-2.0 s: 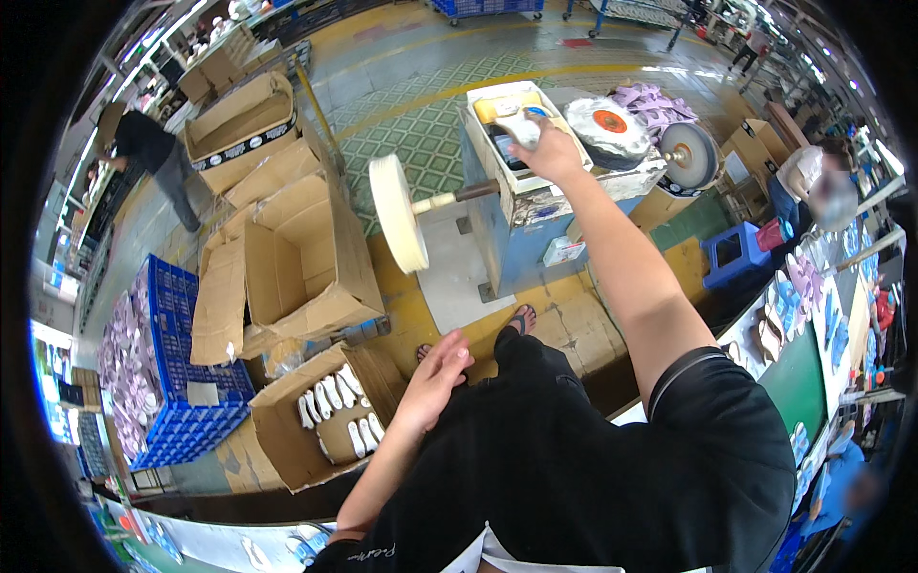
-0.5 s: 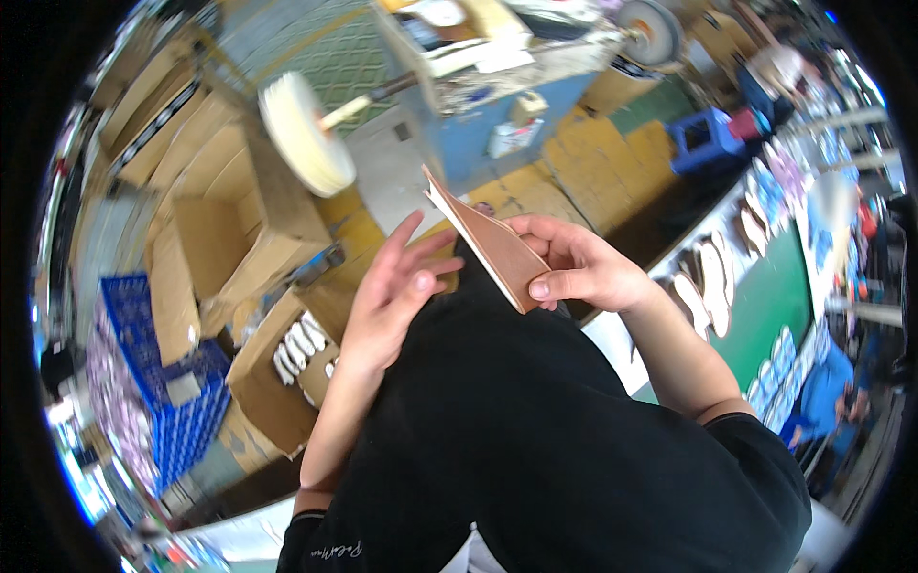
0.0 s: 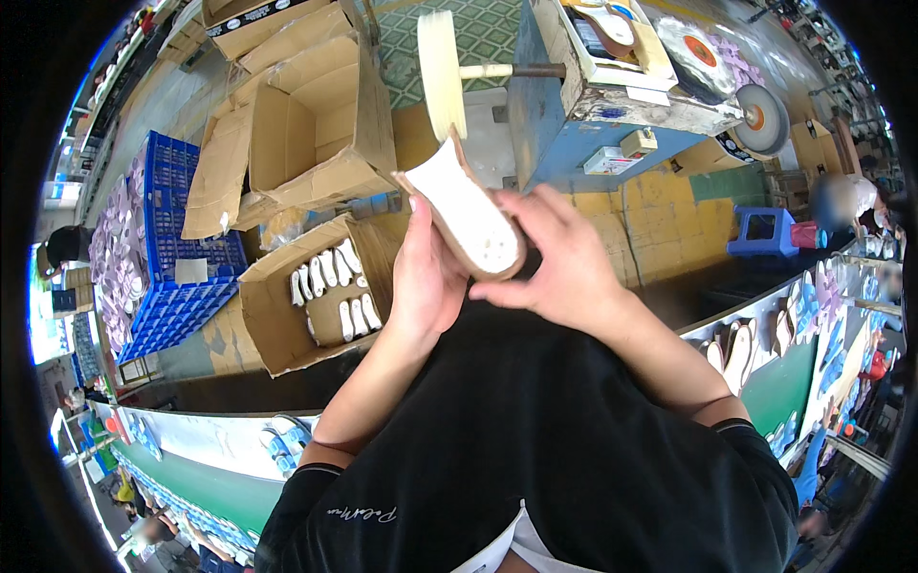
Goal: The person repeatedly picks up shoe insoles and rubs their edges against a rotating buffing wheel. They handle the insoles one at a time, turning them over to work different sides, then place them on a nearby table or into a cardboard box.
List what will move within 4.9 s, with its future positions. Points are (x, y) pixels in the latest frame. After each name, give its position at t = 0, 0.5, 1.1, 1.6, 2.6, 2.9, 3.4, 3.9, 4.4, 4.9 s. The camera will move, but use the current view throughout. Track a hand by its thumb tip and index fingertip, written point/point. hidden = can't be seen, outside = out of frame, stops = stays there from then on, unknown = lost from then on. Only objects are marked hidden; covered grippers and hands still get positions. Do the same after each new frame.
brown wedge heel with white core: (463, 212) (441, 238) (443, 247) (455, 242) (453, 241) (452, 243) (454, 243) (453, 241) (465, 249) (473, 256)
small white sticker: hidden (462, 269) (468, 289) (469, 289) (470, 288) (469, 286) (473, 289) (478, 280) (486, 303) hidden
left hand: (413, 196)/(469, 184) (416, 212)/(461, 196) (409, 211)/(478, 190) (417, 205)/(479, 193) (410, 204)/(475, 195) (416, 204)/(476, 195) (411, 205)/(471, 195) (415, 206)/(474, 197) (456, 217)/(507, 209) (469, 222)/(513, 214)
right hand: (486, 286)/(498, 195) (510, 267)/(502, 234) (482, 296)/(472, 282) (489, 298)/(486, 289) (488, 296)/(483, 286) (487, 288)/(485, 278) (487, 293)/(487, 284) (495, 282)/(492, 274) (501, 301)/(503, 294) (496, 291)/(493, 285)

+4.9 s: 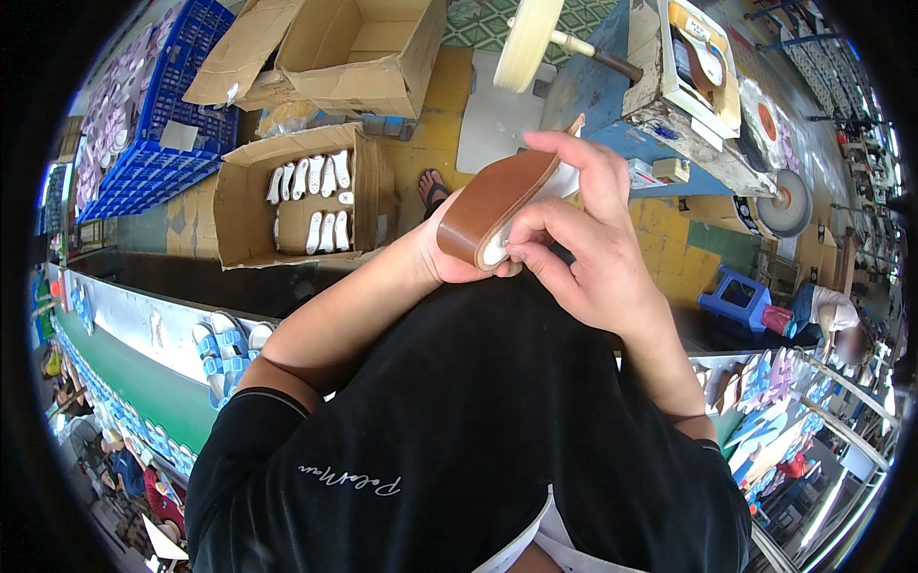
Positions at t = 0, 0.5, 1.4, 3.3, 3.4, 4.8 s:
brown wedge heel with white core: (502, 203) (506, 215) (510, 206) (500, 134) (500, 132) (521, 118)
left hand: (514, 168)/(557, 179) (527, 174)/(567, 194) (519, 178)/(548, 198) (482, 125)/(485, 112) (483, 123)/(487, 112) (511, 111)/(518, 116)
right hand: (527, 245)/(535, 237) (526, 236)/(547, 197) (544, 219)/(551, 163) (489, 152)/(501, 133) (489, 149)/(502, 131) (498, 117)/(525, 111)

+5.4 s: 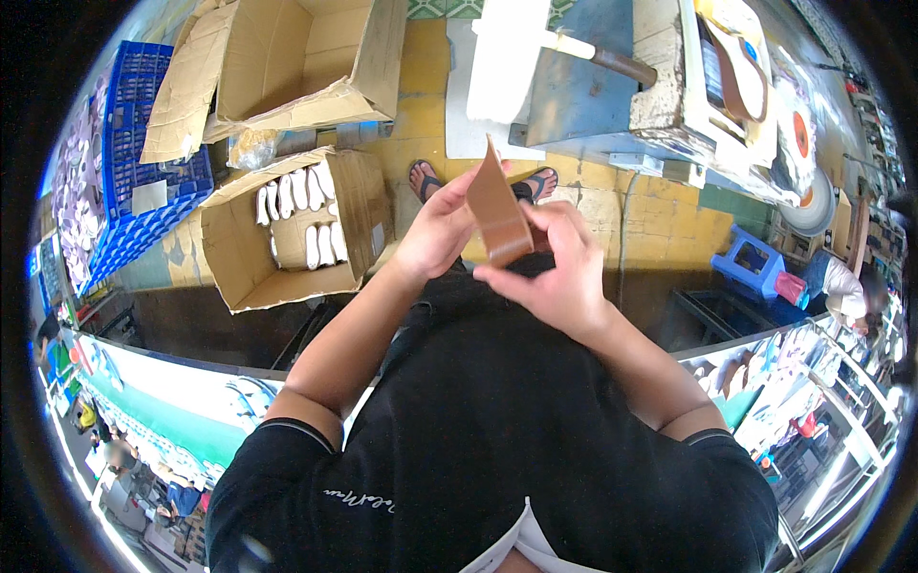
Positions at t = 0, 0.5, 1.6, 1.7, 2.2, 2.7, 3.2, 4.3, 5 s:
brown wedge heel with white core: (498, 211) (508, 310) (478, 299) (478, 298) (489, 305) (493, 304) (494, 280) (474, 267) (461, 260)
left hand: (489, 198)/(500, 164) (489, 310)/(492, 211) (472, 294)/(488, 195) (473, 286)/(492, 196) (470, 262)/(531, 249) (469, 251)/(531, 250) (464, 233)/(518, 214) (430, 227)/(481, 185) (423, 225)/(474, 180)
right hand: (485, 267)/(522, 209) (508, 361)/(549, 333) (545, 323)/(523, 307) (543, 324)/(522, 312) (536, 333)/(501, 345) (542, 312)/(505, 318) (555, 310)/(513, 301) (523, 325)/(505, 277) (521, 337)/(495, 312)

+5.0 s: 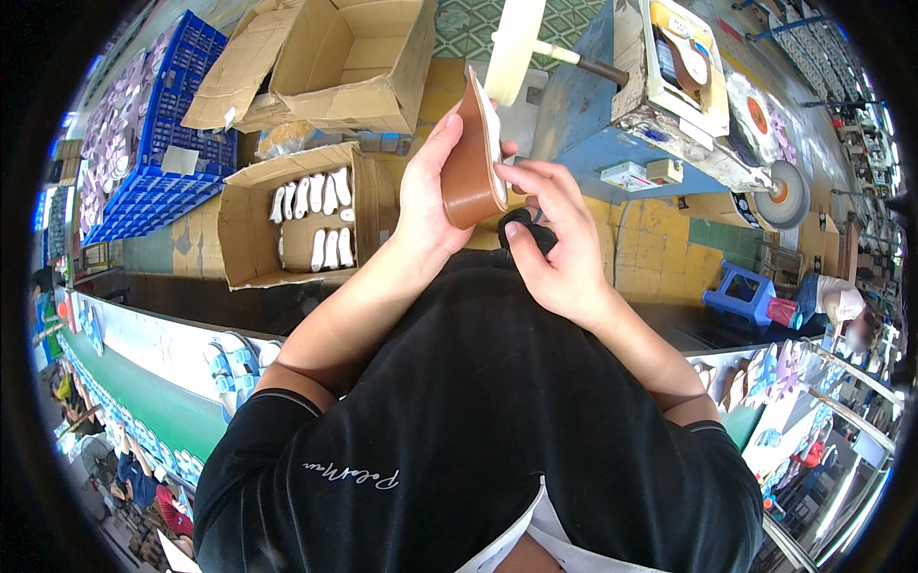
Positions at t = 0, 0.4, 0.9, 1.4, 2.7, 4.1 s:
brown wedge heel with white core: (473, 160) (478, 160) (468, 163) (467, 166) (493, 129) (509, 117)
left hand: (450, 118)/(488, 103) (459, 118)/(474, 89) (437, 134)/(429, 90) (430, 144)/(407, 111) (496, 129)/(479, 120) (510, 117)/(493, 111)
right hand: (521, 227)/(501, 166) (513, 241)/(502, 168) (500, 242)/(497, 170) (486, 208)/(497, 153) (507, 137)/(500, 135) (522, 128)/(513, 127)

